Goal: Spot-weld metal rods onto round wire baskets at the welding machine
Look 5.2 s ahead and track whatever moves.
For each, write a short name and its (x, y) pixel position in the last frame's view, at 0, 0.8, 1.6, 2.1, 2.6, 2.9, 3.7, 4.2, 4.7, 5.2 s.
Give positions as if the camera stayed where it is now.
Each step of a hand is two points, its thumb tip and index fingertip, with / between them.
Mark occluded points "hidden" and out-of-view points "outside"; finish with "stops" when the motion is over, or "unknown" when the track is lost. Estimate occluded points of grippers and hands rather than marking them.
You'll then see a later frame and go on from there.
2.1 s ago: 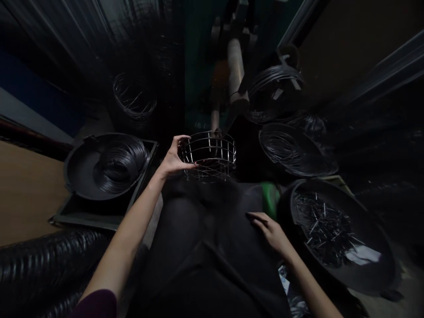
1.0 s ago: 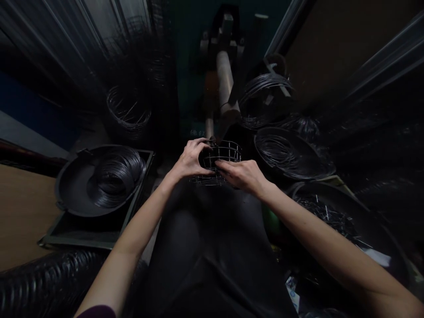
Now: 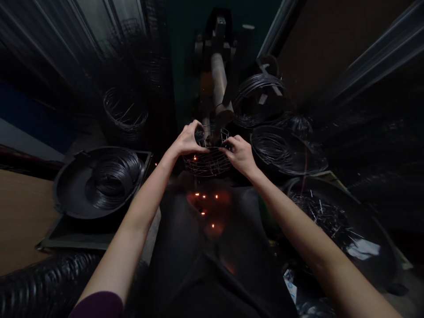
round wire basket: (208, 152) (211, 147) (205, 138) (207, 155) (218, 171) (214, 169) (212, 161) (209, 156) (209, 149) (203, 156)
short metal rods: hidden hidden hidden hidden (225, 177) (218, 170) (215, 156) hidden hidden hidden
left hand: (208, 153)/(203, 132) (194, 164)/(180, 137) (195, 163)/(184, 133) (191, 167)/(175, 140) (207, 183)/(211, 164) (206, 180)/(207, 158) (205, 168)/(205, 147) (205, 160)/(203, 139) (202, 154)/(196, 128) (192, 163)/(173, 140)

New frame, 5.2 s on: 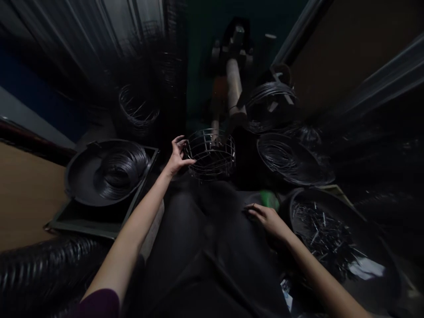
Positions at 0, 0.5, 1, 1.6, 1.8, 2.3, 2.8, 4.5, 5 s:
round wire basket: (210, 155) (213, 167) (220, 164) (220, 161) (219, 160) (218, 158) (215, 151) (223, 178) (223, 183)
left hand: (198, 161)/(182, 137) (205, 176)/(209, 152) (212, 172)/(216, 152) (212, 168)/(215, 148) (211, 166)/(215, 146) (213, 160)/(212, 136) (213, 149)/(211, 124) (214, 187)/(216, 161) (210, 193)/(214, 171)
right hand: (248, 208)/(243, 208) (215, 173)/(214, 168) (225, 172)/(219, 166) (225, 167)/(219, 162) (225, 166)/(219, 160) (227, 159)/(223, 154) (230, 146)/(228, 144) (304, 219)/(305, 220) unknown

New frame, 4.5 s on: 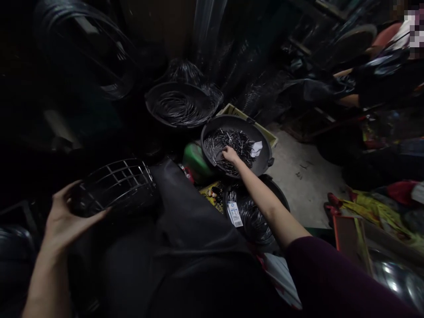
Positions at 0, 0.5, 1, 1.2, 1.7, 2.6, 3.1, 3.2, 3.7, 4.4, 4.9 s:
round wire basket: (114, 188) (128, 187) (115, 183) (108, 188) (86, 182) (78, 180) (73, 173) (72, 170) (74, 164) (88, 202) (88, 183)
left hand: (110, 207)/(79, 180) (120, 210)/(103, 185) (108, 208)/(96, 182) (103, 210)/(93, 184) (81, 207)/(63, 178) (74, 196)/(53, 168) (64, 183)/(39, 155) (61, 178)/(35, 150) (60, 189)/(3, 166) (96, 213)/(76, 189) (88, 198)/(66, 176)

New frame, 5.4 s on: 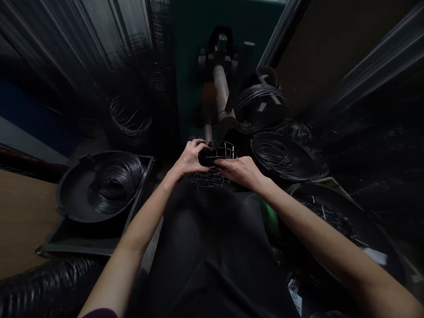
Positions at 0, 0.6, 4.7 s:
left hand: (208, 170)/(209, 151) (209, 160)/(205, 141) (159, 234)/(159, 225)
right hand: (219, 168)/(214, 164) (224, 156)/(223, 155) unknown

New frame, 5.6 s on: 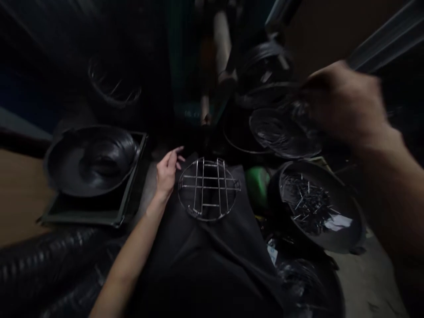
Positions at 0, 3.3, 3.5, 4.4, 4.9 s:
large wire ring: (268, 119) hidden hidden (212, 187) (214, 191)
thin wire ring: hidden (67, 172) (1, 162) hidden hidden
left hand: (176, 153)/(183, 150) (71, 179)/(67, 178) (30, 185)/(33, 181) (193, 168)/(197, 162) (192, 170)/(196, 164)

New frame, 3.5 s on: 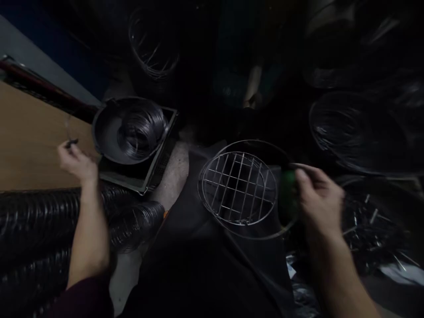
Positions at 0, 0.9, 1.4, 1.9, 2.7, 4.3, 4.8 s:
round wire basket: (238, 188) (239, 185) (240, 190) (239, 183) (242, 185) hidden (283, 170)
left hand: (79, 144)/(81, 140) (222, 157)/(228, 151) (220, 159)/(226, 152) (221, 157)/(225, 151) (227, 157)/(233, 150) unknown

